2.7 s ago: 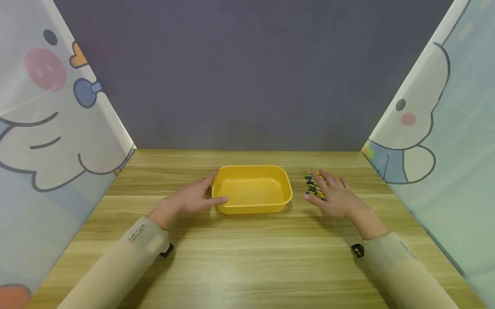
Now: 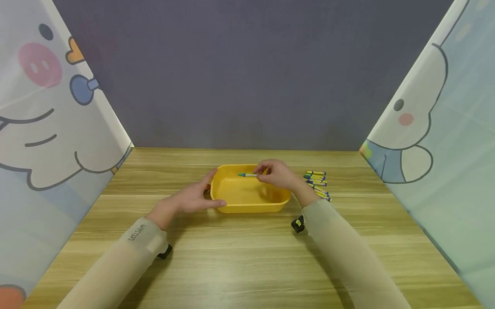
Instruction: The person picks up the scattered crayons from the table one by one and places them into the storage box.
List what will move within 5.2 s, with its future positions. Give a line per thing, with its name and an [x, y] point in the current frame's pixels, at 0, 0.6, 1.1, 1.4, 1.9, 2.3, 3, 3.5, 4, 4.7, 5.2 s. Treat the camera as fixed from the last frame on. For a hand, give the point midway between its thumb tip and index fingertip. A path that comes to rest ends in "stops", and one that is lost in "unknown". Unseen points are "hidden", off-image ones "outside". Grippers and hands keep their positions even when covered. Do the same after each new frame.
green crayon with yellow wrapper: [249, 175] [230, 170] [228, 182] stops
yellow crayon with yellow wrapper: [316, 173] [316, 173] [316, 173] [316, 173] [316, 173] [316, 173] [316, 173] [316, 173] [315, 173] [316, 169] [294, 160]
right hand: [255, 178] [234, 171] [232, 184] [233, 187] [232, 185] [232, 185] [257, 164] [321, 162] [324, 172] [323, 170] [302, 162]

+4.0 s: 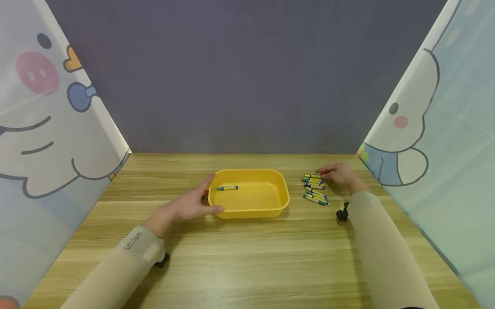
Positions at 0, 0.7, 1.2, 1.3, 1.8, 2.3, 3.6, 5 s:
yellow crayon with yellow wrapper: [313, 176] [314, 172] [291, 164] [284, 164] [244, 175] [227, 184] [227, 191] [227, 192]
right hand: [322, 175] [321, 173] [299, 165] [291, 166] [249, 175] [230, 185] [229, 193] [296, 177]

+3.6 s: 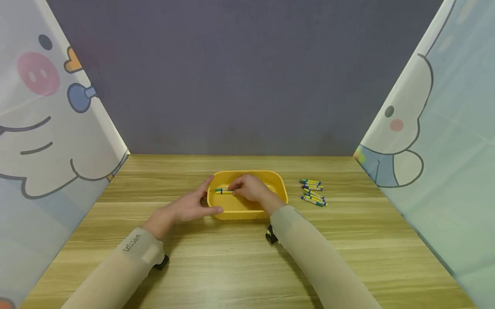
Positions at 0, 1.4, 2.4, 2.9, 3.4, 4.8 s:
yellow crayon with yellow wrapper: [313, 194] hidden [321, 195] [321, 194] [302, 182] [225, 191]
right hand: [228, 194] [294, 178] [331, 195] [330, 197] [308, 184] [226, 191]

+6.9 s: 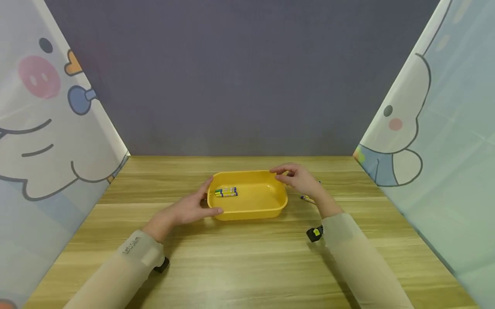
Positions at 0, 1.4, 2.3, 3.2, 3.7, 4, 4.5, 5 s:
teal-green crayon with yellow wrapper: hidden [318, 195] [266, 181] [227, 193] [227, 197] stops
right hand: [274, 177] [325, 197] [270, 183] [226, 194] [227, 199] [226, 200] [226, 196] [247, 188]

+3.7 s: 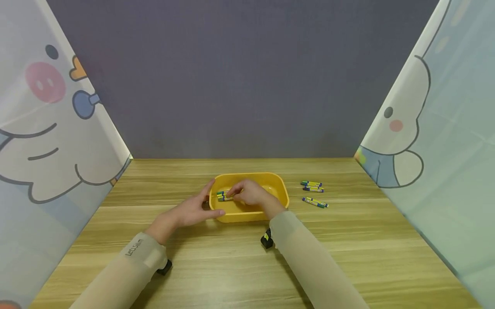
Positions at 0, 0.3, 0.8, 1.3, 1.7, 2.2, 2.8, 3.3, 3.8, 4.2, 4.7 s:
light yellow crayon with yellow wrapper: [319, 203] [319, 203] [319, 203] [319, 203] [319, 203] [319, 203] [321, 201] [316, 196] [294, 183] [261, 185] [231, 193]
right hand: [228, 201] [227, 201] [227, 198] [248, 189] [289, 188] [321, 203] [328, 204] [325, 198] [299, 185] [265, 187] [234, 196]

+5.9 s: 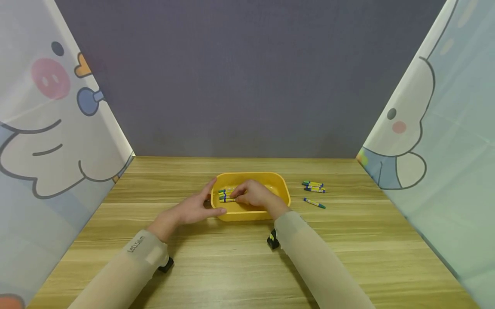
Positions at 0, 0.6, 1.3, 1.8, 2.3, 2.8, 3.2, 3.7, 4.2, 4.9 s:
dark green crayon with yellow wrapper: [314, 203] [314, 203] [314, 203] [314, 203] [312, 201] [292, 184] [259, 185] [236, 187] [230, 193] [231, 203]
right hand: [231, 201] [253, 191] [313, 200] [316, 205] [315, 203] [294, 187] [259, 187] [235, 187] [228, 193] [229, 205]

